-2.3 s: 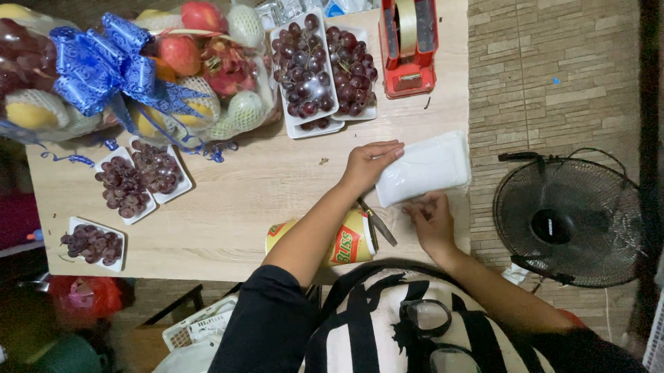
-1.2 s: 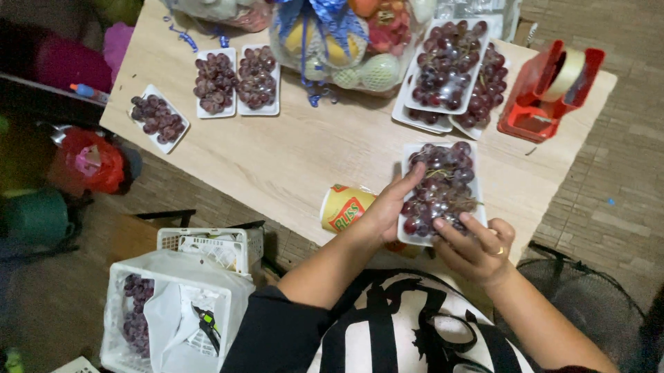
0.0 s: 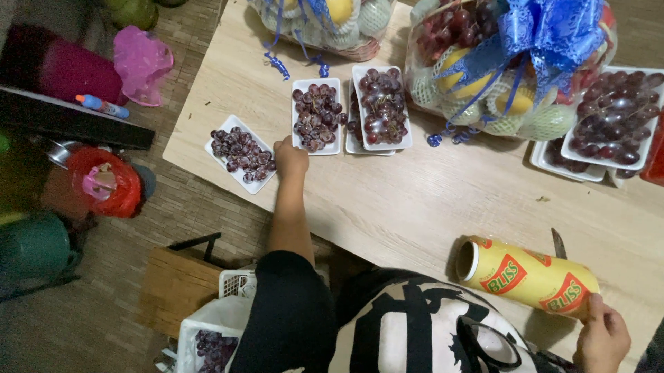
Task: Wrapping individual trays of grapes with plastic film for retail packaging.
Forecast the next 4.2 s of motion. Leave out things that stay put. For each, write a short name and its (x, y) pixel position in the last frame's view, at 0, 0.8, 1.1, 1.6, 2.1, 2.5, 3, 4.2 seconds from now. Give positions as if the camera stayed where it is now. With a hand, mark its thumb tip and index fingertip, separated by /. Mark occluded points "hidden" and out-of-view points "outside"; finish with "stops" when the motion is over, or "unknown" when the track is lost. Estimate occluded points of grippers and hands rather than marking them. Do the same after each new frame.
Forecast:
white tray of red grapes: (316, 116) (344, 206) (421, 235) (454, 246) (462, 251) (480, 254) (485, 261) (485, 261)
yellow Bliss cling film roll: (529, 278) (527, 212) (526, 197) (527, 197) (527, 197) (527, 197) (528, 195) (531, 208)
left hand: (296, 149)/(299, 142) (334, 247)/(326, 233) (399, 272)/(397, 254) (441, 253)/(430, 230) (462, 253)/(450, 231) (498, 260)/(470, 237) (507, 192)/(479, 179) (520, 190)/(521, 187)
right hand: (599, 291)/(591, 301) (591, 217)/(591, 235) (594, 202)/(585, 204) (502, 263)/(508, 246) (500, 264)/(507, 257) (520, 265)/(522, 253) (602, 202)/(595, 202) (525, 186)/(527, 184)

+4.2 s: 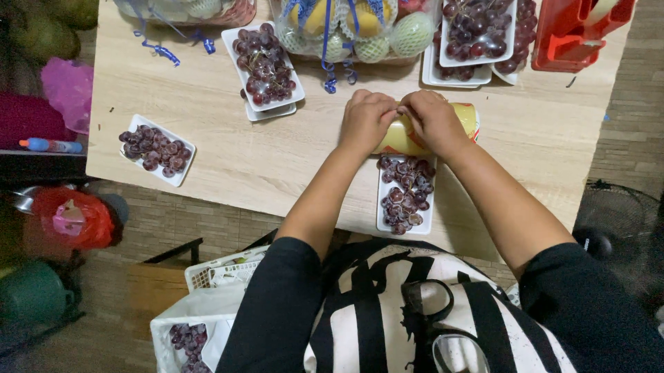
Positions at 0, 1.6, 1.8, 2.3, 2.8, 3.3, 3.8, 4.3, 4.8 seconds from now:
white tray of red grapes: (406, 194) (406, 194) (406, 194) (406, 194) (406, 194) (406, 194) (404, 196) (407, 215) (425, 232)
right hand: (400, 108)/(402, 106) (561, 108)/(552, 133) (482, 280)/(486, 265) (418, 248)/(427, 242) (422, 258)/(429, 228) (437, 222)/(443, 212) (457, 182)/(421, 180) (446, 208)/(429, 201) (413, 250)/(446, 223)

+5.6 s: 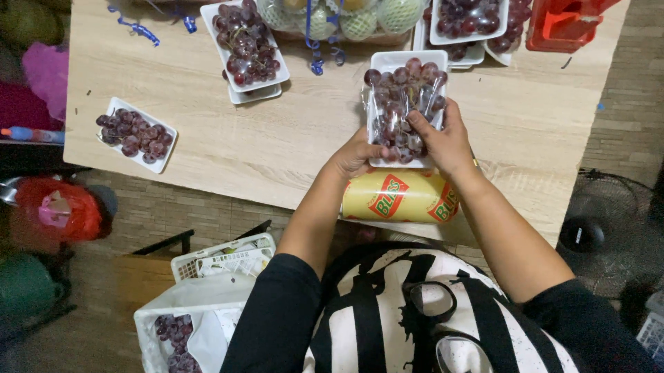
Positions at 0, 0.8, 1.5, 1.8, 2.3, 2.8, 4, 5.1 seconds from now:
white tray of red grapes: (407, 109) (410, 87) (403, 85) (383, 71) (374, 43) (384, 97) (388, 371) (462, 344)
yellow Bliss cling film roll: (400, 196) (400, 196) (400, 196) (400, 196) (389, 194) (420, 121) stops
small knife with dark handle: hidden (457, 182) (439, 166) (503, 150) (428, 136) hidden hidden hidden
left hand: (394, 158)/(403, 124) (399, 141)/(399, 103) (394, 145)/(395, 106) (383, 135)/(386, 99) (382, 121)/(380, 71) (370, 191)/(381, 152) outside/(401, 320) (433, 327)/(419, 290)
right hand: (407, 111)/(429, 98) (460, 195)/(469, 185) (443, 181)/(445, 172) (504, 160)/(512, 153) (396, 224)/(391, 182) (413, 248)/(390, 162) (416, 369)/(411, 347) (428, 261)/(424, 268)

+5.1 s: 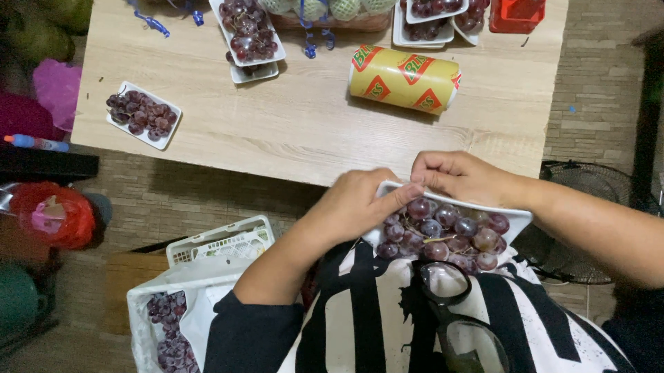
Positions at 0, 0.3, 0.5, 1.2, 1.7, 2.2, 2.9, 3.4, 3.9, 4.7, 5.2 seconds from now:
white tray of red grapes: (446, 228) (430, 225) (401, 184) (447, 204) (452, 213) (464, 213) (461, 228) (482, 234) (493, 230) (509, 130) (506, 129)
left hand: (417, 186)/(405, 180) (481, 206)/(497, 172) (413, 145)/(434, 128) (382, 144)/(434, 164) (394, 160)/(448, 173) (432, 243)/(446, 192) (437, 229)/(443, 209) (456, 210)/(469, 212) (463, 193)/(465, 188) (524, 117)/(522, 99) (530, 33)/(531, 48)
right hand: (414, 174)/(411, 183) (418, 188)/(398, 195) (433, 168)/(402, 176) (497, 172)/(458, 175) (451, 194)/(428, 176) (423, 147)/(418, 141) (439, 201)/(432, 189) (423, 164)/(420, 159) (427, 172)/(419, 180) (554, 130)/(548, 141) (561, 35)/(569, 34)

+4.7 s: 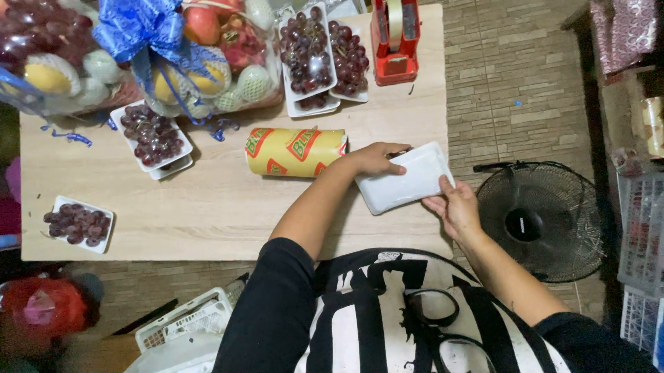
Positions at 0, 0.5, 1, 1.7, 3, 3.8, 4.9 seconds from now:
left hand: (406, 171)/(408, 148) (401, 84)/(411, 93) (386, 52)/(405, 72) (419, 80)/(416, 78) (419, 143)/(417, 131) (390, 49)/(407, 71) (388, 153)/(389, 148)
right hand: (444, 172)/(447, 179) (421, 88)/(432, 83) (403, 68)/(404, 74) (438, 144)/(437, 148) (445, 193)/(451, 185) (405, 61)/(405, 66) (402, 210)/(413, 205)

